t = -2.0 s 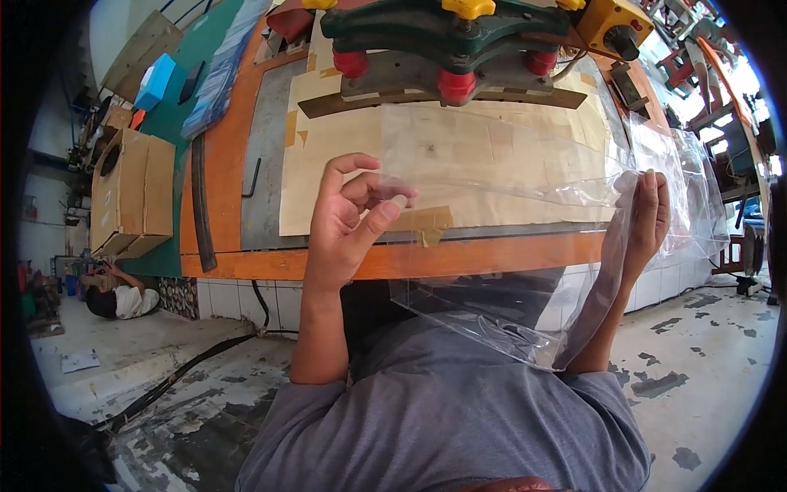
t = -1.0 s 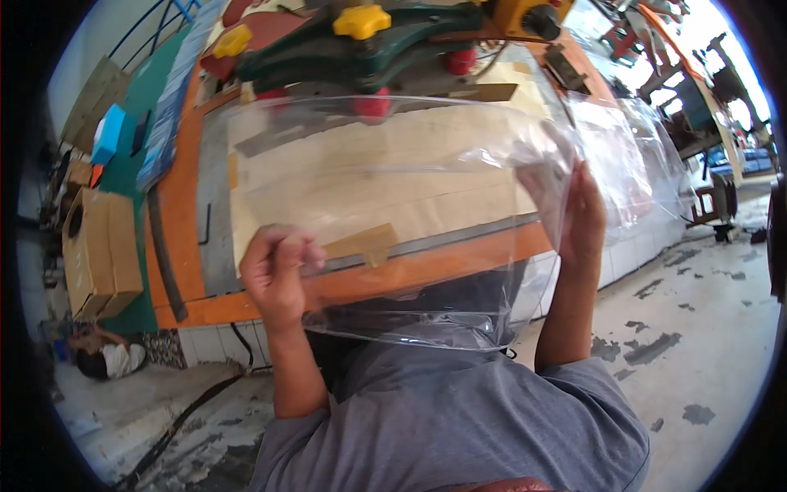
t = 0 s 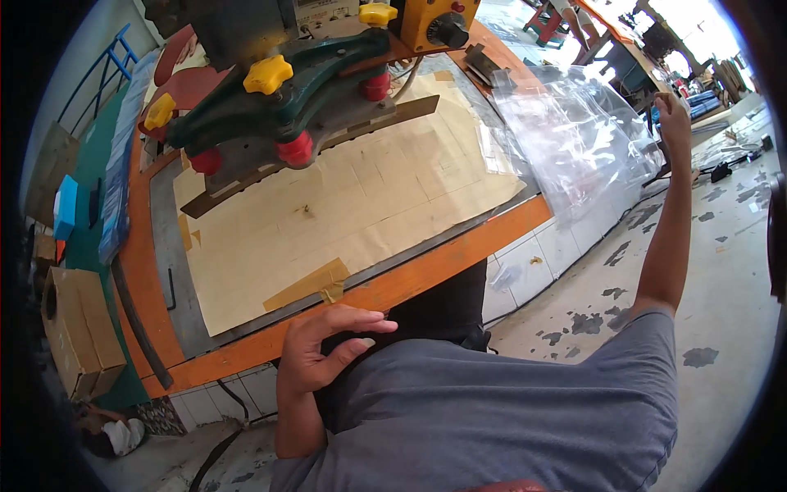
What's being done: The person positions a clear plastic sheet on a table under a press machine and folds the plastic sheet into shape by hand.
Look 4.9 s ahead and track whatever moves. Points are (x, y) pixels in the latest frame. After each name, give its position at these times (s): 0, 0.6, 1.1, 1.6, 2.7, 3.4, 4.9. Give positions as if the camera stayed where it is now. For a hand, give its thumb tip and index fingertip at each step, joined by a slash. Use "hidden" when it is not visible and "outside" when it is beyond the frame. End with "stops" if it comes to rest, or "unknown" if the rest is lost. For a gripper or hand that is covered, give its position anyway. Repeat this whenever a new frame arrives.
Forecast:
clear plastic sheet: (580, 138) (551, 141) stops
left hand: (369, 344)/(376, 317) (308, 313)/(313, 294) (266, 300)/(270, 288) (137, 262)/(139, 253) (135, 246)/(136, 242) (138, 250)/(140, 248) (136, 250)/(139, 248)
right hand: (649, 97)/(648, 94) (596, 129)/(601, 110) (459, 210)/(446, 184) (441, 200)/(430, 176) (446, 190)/(436, 175) (447, 190)/(438, 178) outside/(310, 484)

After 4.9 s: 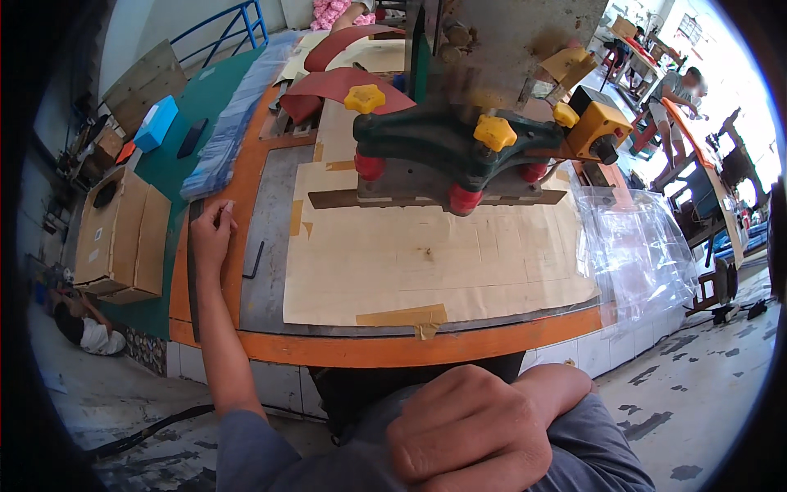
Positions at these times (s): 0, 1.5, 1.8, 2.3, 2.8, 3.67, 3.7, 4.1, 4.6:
right hand: outside/(431, 479) (594, 271)/(612, 253) (593, 268)/(605, 258) stops

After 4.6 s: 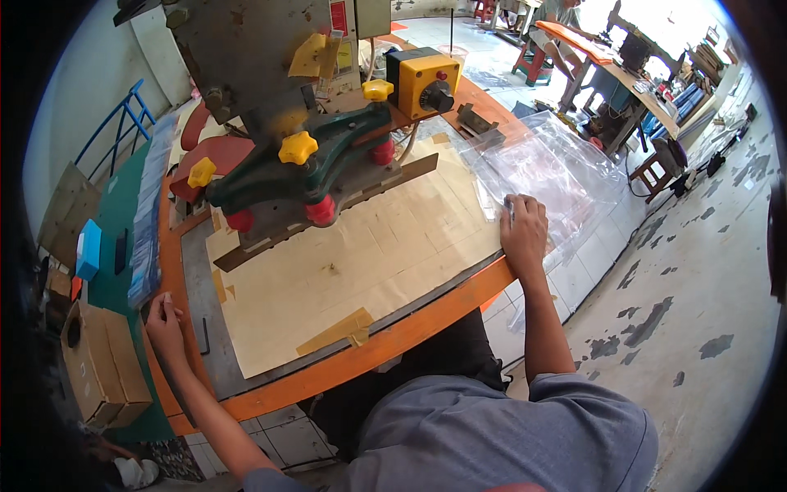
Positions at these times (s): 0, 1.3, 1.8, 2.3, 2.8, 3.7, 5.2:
clear plastic sheet: (557, 182) (557, 182) (546, 184) (541, 184) (545, 182) stops

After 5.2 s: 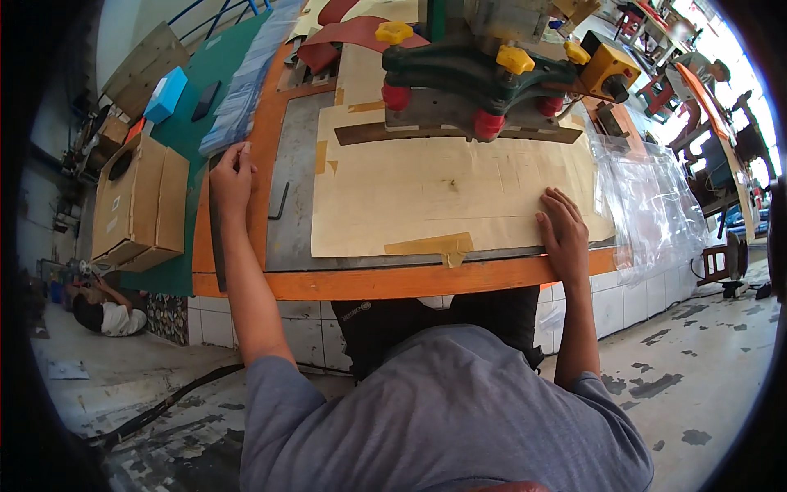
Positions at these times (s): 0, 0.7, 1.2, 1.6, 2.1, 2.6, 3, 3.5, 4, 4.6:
clear plastic sheet: (649, 207) (649, 207) (649, 207) (649, 207) (649, 207) (649, 207) (640, 211) (648, 207) (662, 208) (588, 212)
left hand: (247, 145)/(249, 143) (254, 143)/(255, 142) (253, 144)/(254, 142) (249, 148)/(251, 147) (249, 150)/(250, 150) (247, 152)/(249, 151) (246, 152)/(248, 149) (246, 152)/(248, 150) (204, 145)/(206, 136) (485, 258)/(458, 210)

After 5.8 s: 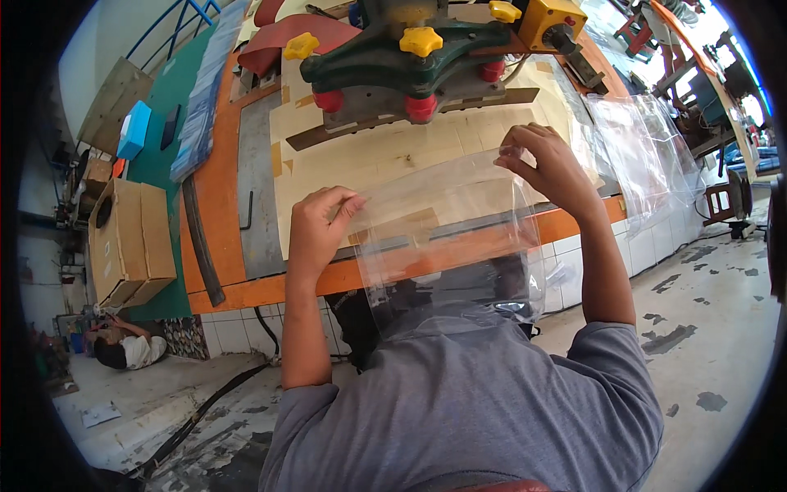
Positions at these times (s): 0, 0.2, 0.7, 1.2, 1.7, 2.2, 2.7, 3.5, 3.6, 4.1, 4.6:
clear plastic sheet: (449, 240) (445, 240) (455, 230) (459, 237) (463, 240) (464, 244) (468, 239) (454, 239) stops
left hand: (359, 202)/(357, 199) (353, 195)/(352, 199) (355, 184)/(351, 187) (341, 172)/(336, 176) (358, 183)/(357, 170) (358, 184)/(364, 169) (365, 183)/(370, 170) (355, 187)/(359, 171) (354, 188)/(359, 170) (355, 186)/(358, 171) (353, 197)/(356, 189)
right hand: (501, 162)/(507, 147) (504, 161)/(515, 159) (505, 137)/(510, 139) (503, 131)/(510, 140) (506, 137)/(511, 132) (514, 162)/(497, 149) (517, 164)/(497, 145) (505, 164)/(482, 144) (504, 164)/(482, 144) (502, 164)/(480, 144) (508, 167)/(487, 147)

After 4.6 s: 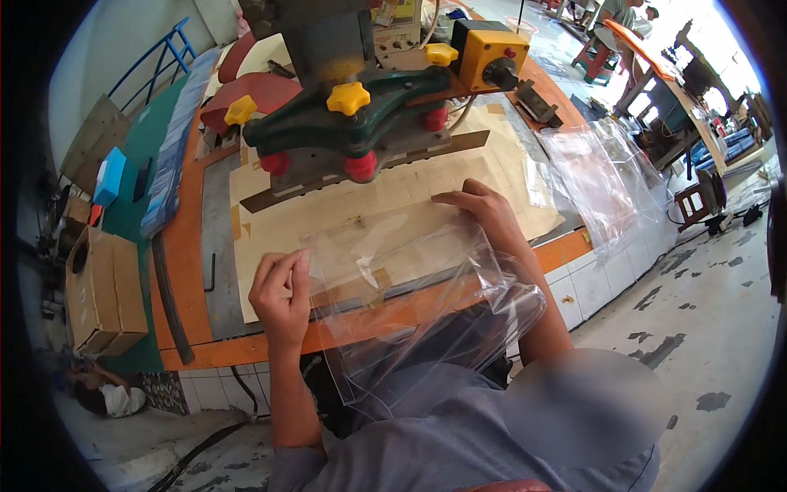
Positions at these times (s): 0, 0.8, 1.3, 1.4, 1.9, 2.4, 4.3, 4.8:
left hand: (302, 263)/(305, 254) outside (208, 477)/(378, 428) (256, 466)/(372, 390) (332, 287)/(327, 261) (331, 286)/(327, 256) (355, 275)/(331, 240) (344, 284)/(325, 248)
right hand: (461, 217)/(437, 199) (464, 214)/(439, 197) (468, 214)/(442, 195) (468, 216)/(443, 195) (452, 200)/(438, 176) (490, 237)/(490, 219) (388, 306)/(389, 290) (470, 336)/(445, 331)

